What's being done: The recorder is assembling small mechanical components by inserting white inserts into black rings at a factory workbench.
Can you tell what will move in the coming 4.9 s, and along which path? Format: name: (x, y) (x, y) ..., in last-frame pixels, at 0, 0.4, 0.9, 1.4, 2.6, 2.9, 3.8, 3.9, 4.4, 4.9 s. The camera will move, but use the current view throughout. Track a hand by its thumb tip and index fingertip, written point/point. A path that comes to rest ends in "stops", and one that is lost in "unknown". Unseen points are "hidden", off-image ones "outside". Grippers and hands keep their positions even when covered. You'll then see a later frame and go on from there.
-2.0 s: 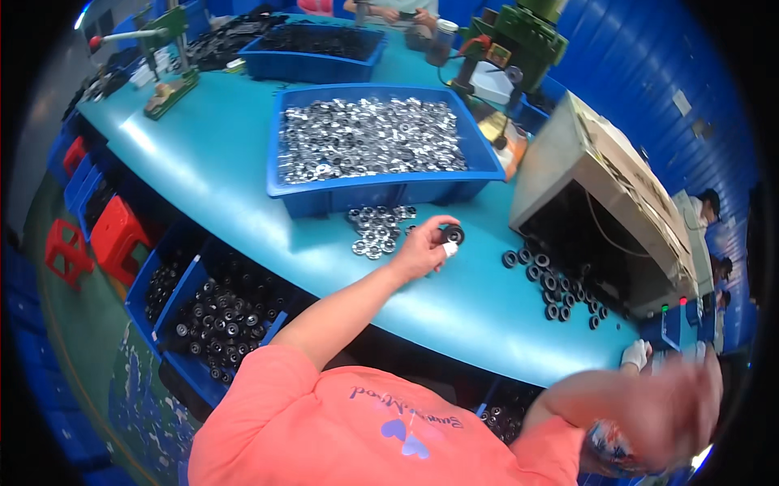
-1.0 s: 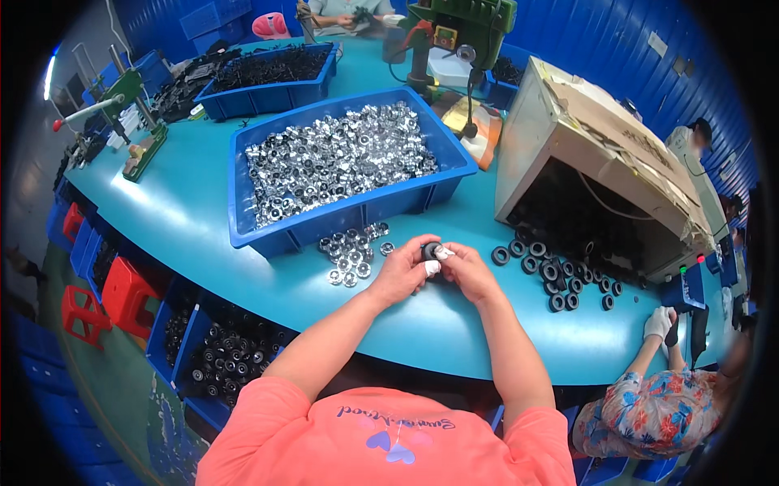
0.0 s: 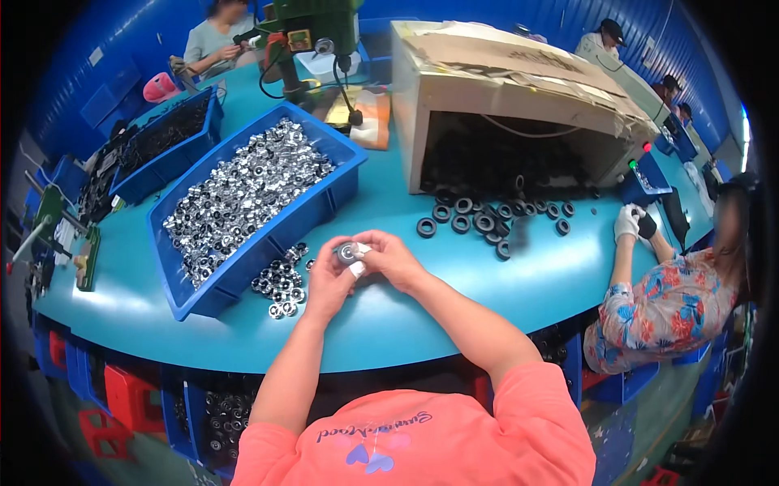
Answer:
handful of chrome hubs: hidden hidden hidden hidden hidden hidden (249, 194) (256, 185) (247, 177) (243, 157)
left hand: (358, 265)/(347, 240) (363, 266)/(350, 242) (329, 257)/(348, 234) (330, 256)/(351, 237) (298, 306)/(273, 281) (328, 297)/(308, 270) (232, 193)/(212, 187) (242, 188)/(223, 181) (246, 180)/(234, 177) (244, 154)/(249, 153)
right hand: (356, 248)/(348, 241) (363, 247)/(354, 245) (352, 274)/(345, 236) (351, 273)/(345, 242) (367, 248)/(361, 242) (364, 256)/(357, 249) (282, 193)/(267, 148) (279, 198)/(262, 152) (259, 201)/(242, 159) (251, 189)/(231, 143)

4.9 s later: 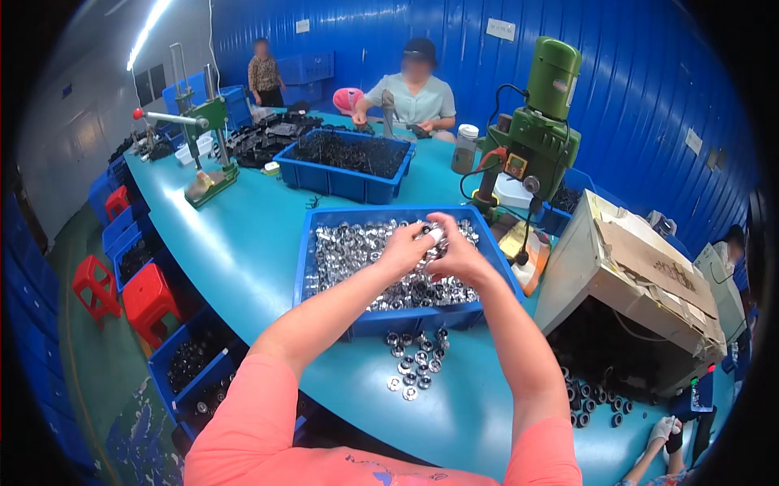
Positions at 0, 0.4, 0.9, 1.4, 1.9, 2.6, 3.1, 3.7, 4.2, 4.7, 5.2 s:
handful of chrome hubs: (433, 241) (504, 327) (481, 348) (475, 358) (473, 360) (457, 353) stops
left hand: (435, 238)/(435, 238) (510, 320)/(504, 302) (484, 346)/(480, 331) (469, 348)/(473, 331) (461, 351)/(472, 334) (414, 398)/(410, 349) (439, 389)/(437, 350) (419, 318)/(417, 279) (394, 288)/(383, 265) (406, 284)/(398, 266) (409, 281)/(407, 261)
right hand: (428, 272)/(430, 221) (490, 356)/(507, 297) (469, 372)/(487, 330) (465, 374)/(482, 332) (471, 377)/(483, 341) (480, 364)/(493, 337) (472, 365)/(483, 339) (499, 339)/(506, 324) (426, 309)/(423, 266) (408, 303)/(405, 257) (400, 300)/(400, 251)

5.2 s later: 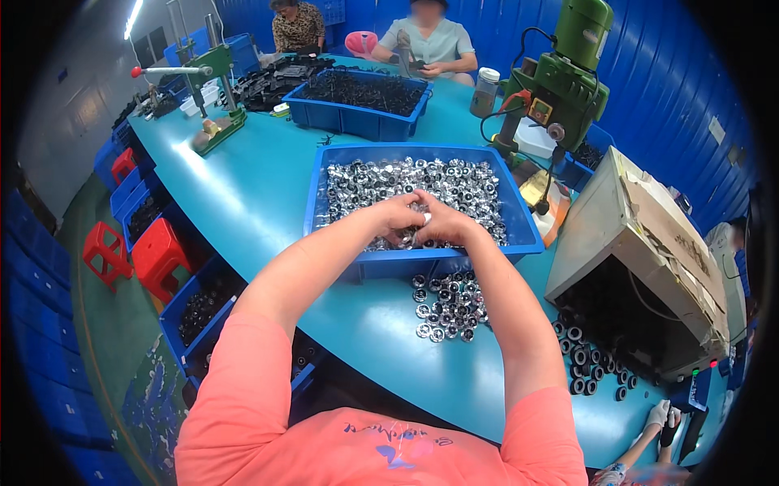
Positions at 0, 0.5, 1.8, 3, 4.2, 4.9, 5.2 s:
handful of chrome hubs: (419, 216) (511, 213) (501, 304) (488, 302) (496, 305) stops
left hand: (427, 222)/(424, 201) (512, 238)/(512, 195) (482, 306)/(498, 297) (452, 334)/(455, 299) (502, 375)/(515, 368) (490, 361)/(506, 360) (491, 360)/(507, 358)
right hand: (416, 242)/(418, 191) (489, 254)/(513, 183) (511, 322)/(510, 301) (511, 301)/(516, 284) (542, 348)/(547, 334) (557, 345)/(561, 334) (543, 351)/(551, 330)

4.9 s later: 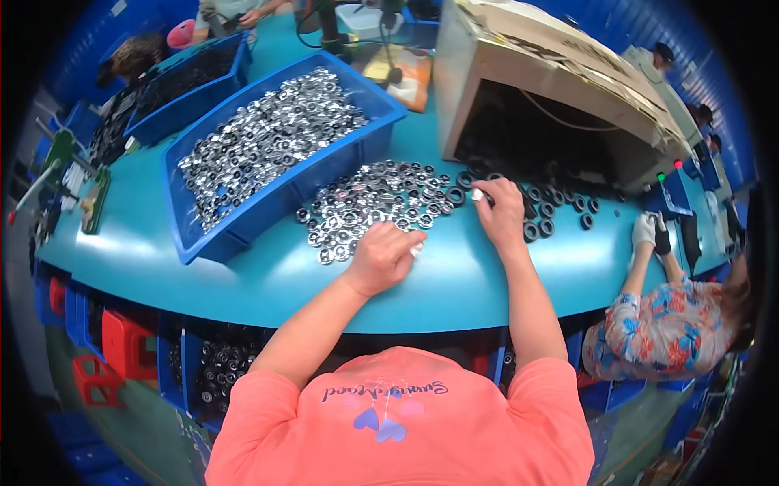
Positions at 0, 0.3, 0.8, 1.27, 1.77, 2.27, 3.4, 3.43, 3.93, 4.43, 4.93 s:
black rubber tire ring: (456, 196) (458, 196) (458, 196) (402, 212) (386, 199) (381, 205) (371, 207) (370, 207) (372, 210) (377, 210) (367, 212)
chrome wheel hub: hidden hidden hidden hidden (448, 200) (446, 205) (387, 209) (387, 209) (380, 211) (379, 213) (368, 214)
left hand: (409, 250)/(422, 241) (408, 249)/(421, 238) (409, 247)/(421, 239) (396, 214)/(403, 192) (379, 213)/(381, 182) (372, 217)/(377, 187) (353, 207)/(370, 192) (353, 206)/(370, 192) (354, 206)/(375, 195) (372, 212)/(383, 197) (367, 208)/(373, 199)
right hand: (480, 200)/(477, 187) (467, 213)/(462, 187) (464, 212)/(463, 196) (417, 226)/(412, 209) (445, 211)/(444, 191) (445, 216)/(442, 195) (388, 221)/(386, 196) (388, 222)/(386, 197) (386, 224)/(386, 206) (385, 227)/(382, 213) (383, 227)/(378, 209)

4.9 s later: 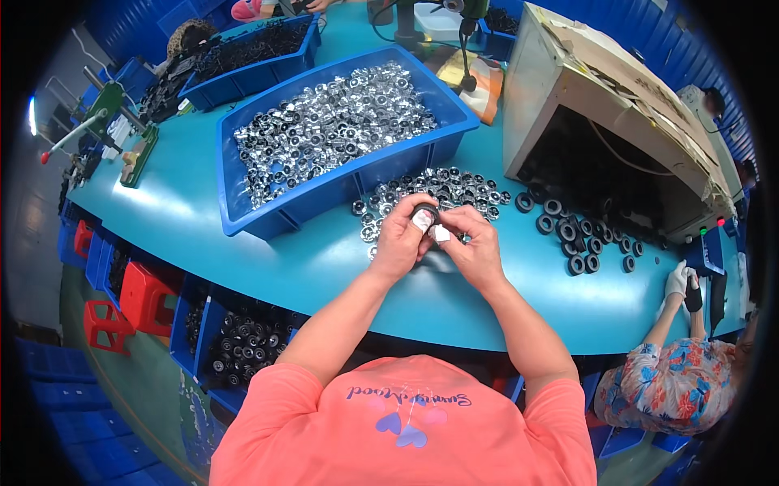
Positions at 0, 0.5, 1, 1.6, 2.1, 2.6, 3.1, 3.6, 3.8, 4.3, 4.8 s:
black rubber tire ring: (425, 216) (427, 217) (435, 209) (438, 223) (441, 224) (445, 215) (450, 225) (440, 214) stops
chrome wheel hub: (426, 219) (428, 220) (435, 209) (437, 224) (440, 224) (445, 215) (452, 225) (440, 214) stops
left hand: (427, 213)/(434, 205) (433, 217)/(437, 202) (442, 225)/(439, 187) (430, 217)/(433, 216) (434, 217)/(436, 217) (443, 226)/(444, 199) (445, 237)/(451, 206) (447, 234)/(442, 197) (449, 237)/(444, 201) stops
right hand: (438, 234)/(437, 215) (444, 233)/(437, 215) (453, 226)/(445, 209) (438, 232)/(439, 219) (439, 232)/(440, 221) (451, 217)/(445, 205) (456, 230)/(450, 210) (458, 219)/(447, 203) stops

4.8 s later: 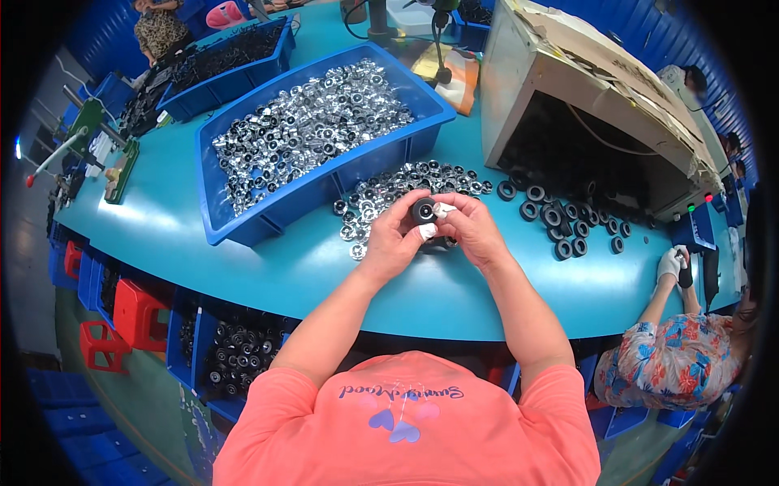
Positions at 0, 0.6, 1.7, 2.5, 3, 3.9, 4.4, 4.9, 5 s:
black rubber tire ring: (425, 211) (422, 208) (380, 221) hidden hidden hidden hidden hidden hidden
chrome wheel hub: (425, 211) (422, 208) (380, 221) hidden hidden hidden hidden hidden hidden
black rubber tire ring: (506, 191) (506, 191) (509, 193) (447, 201) (425, 198) (404, 193) (411, 199) stops
chrome wheel hub: hidden hidden hidden hidden (490, 189) (467, 188) (446, 204) stops
left hand: (434, 230)/(427, 194) (430, 226)/(425, 192) (391, 232)/(380, 206) (395, 253)/(401, 221) (409, 190)/(434, 177) (379, 187)/(403, 185) (386, 188)/(402, 194) (394, 193)/(403, 195) (395, 195)/(401, 195)
right hand: (437, 212)/(428, 202) (456, 196)/(447, 191) (513, 202)/(506, 182) (453, 218)/(450, 166) (495, 197)/(484, 174) (464, 206)/(469, 181) (446, 220)/(453, 195) (436, 224)/(447, 204) (435, 222)/(446, 201)

